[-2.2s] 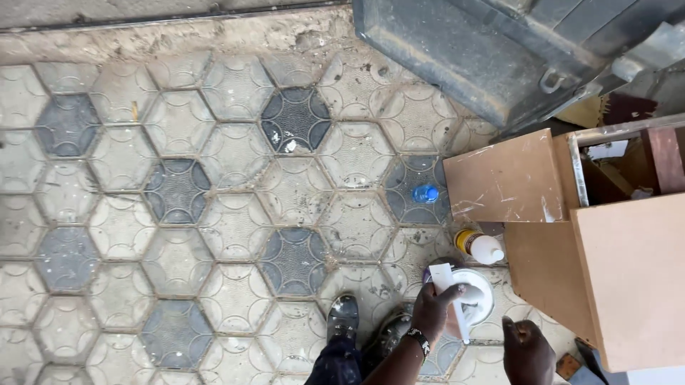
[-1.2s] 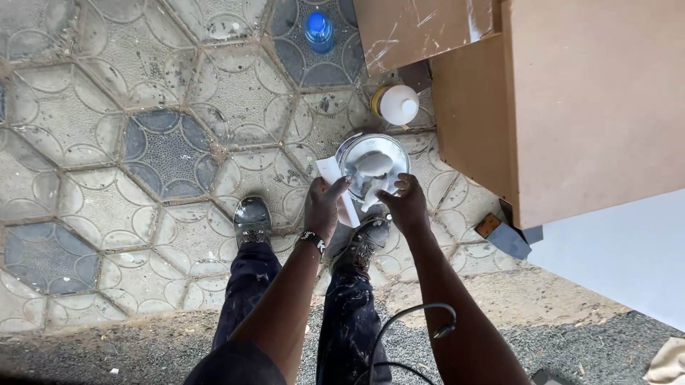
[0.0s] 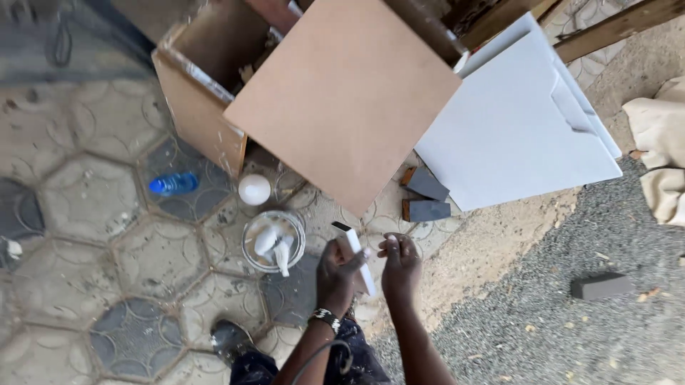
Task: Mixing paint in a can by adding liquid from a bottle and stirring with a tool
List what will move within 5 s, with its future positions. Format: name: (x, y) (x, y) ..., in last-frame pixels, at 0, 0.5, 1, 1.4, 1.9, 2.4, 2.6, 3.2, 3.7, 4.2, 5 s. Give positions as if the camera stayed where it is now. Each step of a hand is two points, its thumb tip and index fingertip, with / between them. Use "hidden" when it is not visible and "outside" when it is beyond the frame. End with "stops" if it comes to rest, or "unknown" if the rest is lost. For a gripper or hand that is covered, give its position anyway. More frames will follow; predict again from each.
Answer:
white power bank: (354, 257) (468, 315) outside outside outside outside outside (363, 364) (287, 222) (339, 148) (342, 238)
white panel with two round holes: hidden hidden outside outside outside outside outside (431, 342) (366, 149) (375, 82) (376, 105)
white panel with notched edge: hidden hidden outside outside outside outside outside outside (362, 158) (378, 80) (303, 108)
left hand: (368, 252)/(355, 245) (491, 317)/(471, 301) outside outside outside outside outside (362, 358)/(367, 339) (280, 208)/(291, 208) (333, 127)/(337, 147) (328, 225)/(337, 230)
right hand: (394, 240)/(386, 238) (522, 338)/(514, 345) outside outside outside outside outside outside (357, 251)/(357, 236) (377, 180)/(372, 180) (378, 199)/(385, 208)

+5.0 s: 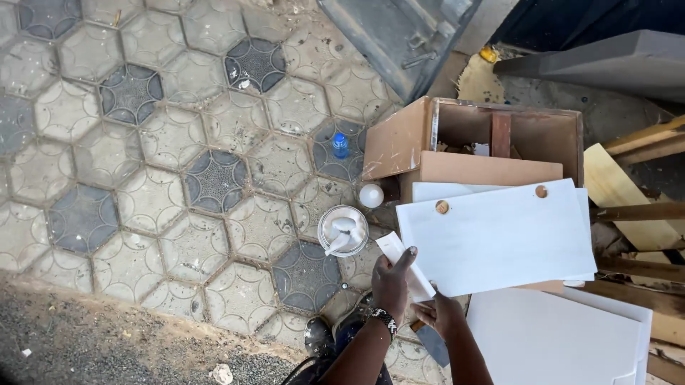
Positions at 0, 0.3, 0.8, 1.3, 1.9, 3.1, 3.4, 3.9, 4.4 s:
white power bank: (406, 265) (402, 264) (435, 253) (440, 235) (432, 219) (451, 230) (479, 269) (475, 323) (493, 380)
white panel with two round holes: (496, 237) (493, 241) (481, 245) (480, 229) (487, 232) (483, 241) (499, 275) (496, 313) outside
left hand: (412, 249)/(405, 260) (408, 247)/(400, 266) (454, 239)/(434, 249) (458, 223)/(426, 229) (440, 233)/(416, 213) (465, 245)/(435, 221) (493, 293)/(461, 254) (486, 357)/(457, 299) outside/(483, 355)
right hand: (431, 282)/(424, 294) (444, 290)/(439, 295) (449, 293)/(444, 299) (455, 275)/(452, 289) (476, 268)/(469, 278) (492, 275)/(491, 269) (517, 323)/(511, 316) (485, 375)/(483, 372) outside

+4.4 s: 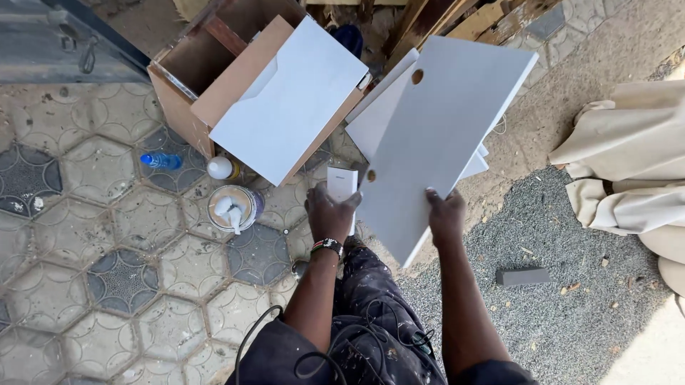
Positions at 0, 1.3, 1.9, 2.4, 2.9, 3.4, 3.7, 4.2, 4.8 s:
white power bank: (342, 192) (387, 179) (400, 157) (382, 171) (306, 239) (238, 246) (231, 237) (228, 232) (224, 234)
white panel with two round holes: (444, 139) (413, 164) (406, 136) (411, 133) stops
white cloth pad: (226, 207) (226, 207) (226, 207) (226, 207) (226, 207) (226, 207) (230, 206) (245, 205) (244, 194)
left hand: (359, 196)/(330, 186) (387, 164)/(390, 179) (400, 144)/(405, 153) (384, 155)/(385, 167) (310, 228)/(306, 235) (241, 237)/(233, 248) (235, 229)/(227, 240) (235, 224)/(226, 231) (231, 227)/(224, 231)
right hand: (431, 194)/(435, 197) (396, 136)/(396, 138) (413, 96)/(401, 92) (393, 144)/(394, 128) (321, 230)/(324, 227) (252, 221)/(258, 211) (243, 215)/(257, 202) (262, 210)/(265, 199) (247, 203)/(256, 201)

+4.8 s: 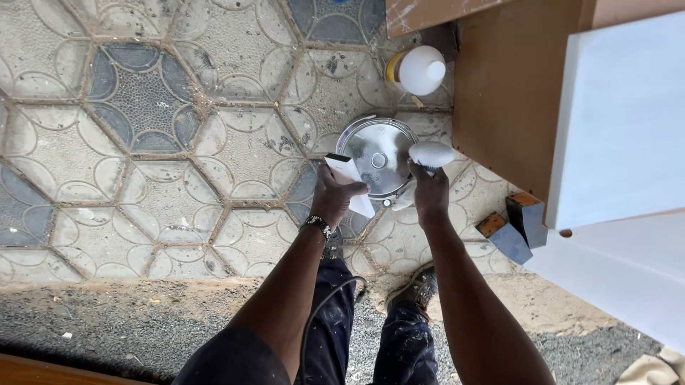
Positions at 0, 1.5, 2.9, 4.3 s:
white power bank: (349, 183) (605, 369) outside outside
purple paint can: (377, 158) (524, 285) (594, 274) outside
round metal lid: (379, 159) (525, 292) (596, 281) outside
white cloth pad: (430, 155) (547, 296) (609, 294) outside
left hand: (371, 187)/(347, 173) (523, 321)/(488, 286) (595, 309)/(566, 275) (641, 224)/(588, 200)
right hand: (407, 159)/(412, 160) (530, 299)/(536, 287) (578, 295)/(583, 289) (633, 205)/(633, 200)

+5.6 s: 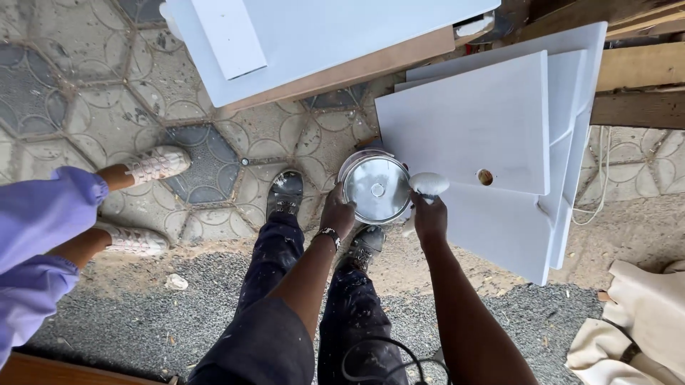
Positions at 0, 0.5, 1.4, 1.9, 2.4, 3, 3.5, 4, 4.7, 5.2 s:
round metal lid: (378, 189) (378, 196) (398, 207) (407, 218) (402, 225) (406, 268) (448, 299) stops
white cloth pad: (429, 184) (433, 187) (462, 206) (473, 228) (459, 235) (456, 292) (431, 286) (448, 208) (422, 194) (432, 196)
left hand: (354, 202)/(353, 199) (353, 202)/(357, 205) (365, 196)/(363, 203) (250, 53)/(267, 40) (75, 186)/(112, 163) (370, 242)/(369, 240) (364, 253)/(362, 247) (358, 203)/(356, 191) (338, 200)/(335, 171) (346, 177)/(342, 170)
right hand: (409, 191)/(415, 198) (413, 193)/(417, 196) (440, 203)/(439, 209) (449, 232)/(448, 221) (440, 244)/(443, 240) (440, 294)/(437, 295) (419, 291)/(421, 290) (425, 205)/(422, 201) (399, 195)/(402, 201) (411, 196)/(415, 204)

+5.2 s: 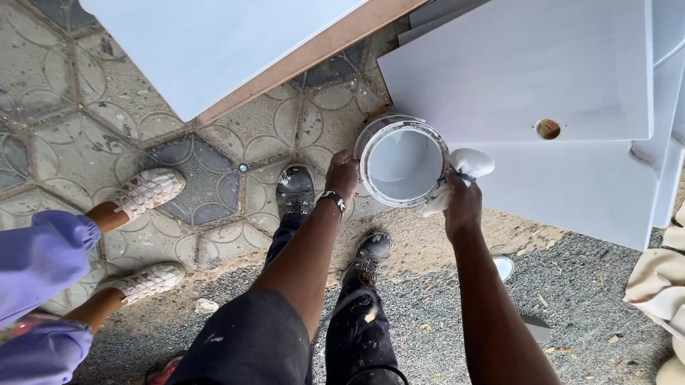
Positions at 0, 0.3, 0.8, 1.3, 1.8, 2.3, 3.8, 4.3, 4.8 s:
purple paint can: (402, 161) (404, 162) (402, 162) (403, 161) (400, 160) (397, 162) (400, 163) (392, 171) (405, 181)
white cloth pad: (471, 164) (472, 165) (472, 173) (474, 177) (470, 176) (464, 177) (468, 178) (457, 181) (485, 204)
left hand: (359, 161)/(351, 152) (363, 160)/(367, 163) (368, 183)/(361, 156) (382, 186)/(370, 164) (372, 190)/(368, 176) (365, 190)/(364, 184) (357, 187)/(361, 176) (352, 171)/(352, 158) (348, 189)/(351, 173)
right hand: (445, 169)/(449, 176) (448, 174)/(448, 177) (451, 184)/(449, 190) (452, 187)/(451, 190) (449, 188)/(448, 193) (442, 186)/(442, 192) (445, 189)/(445, 194) (436, 189)/(434, 196) (459, 217)/(461, 217)

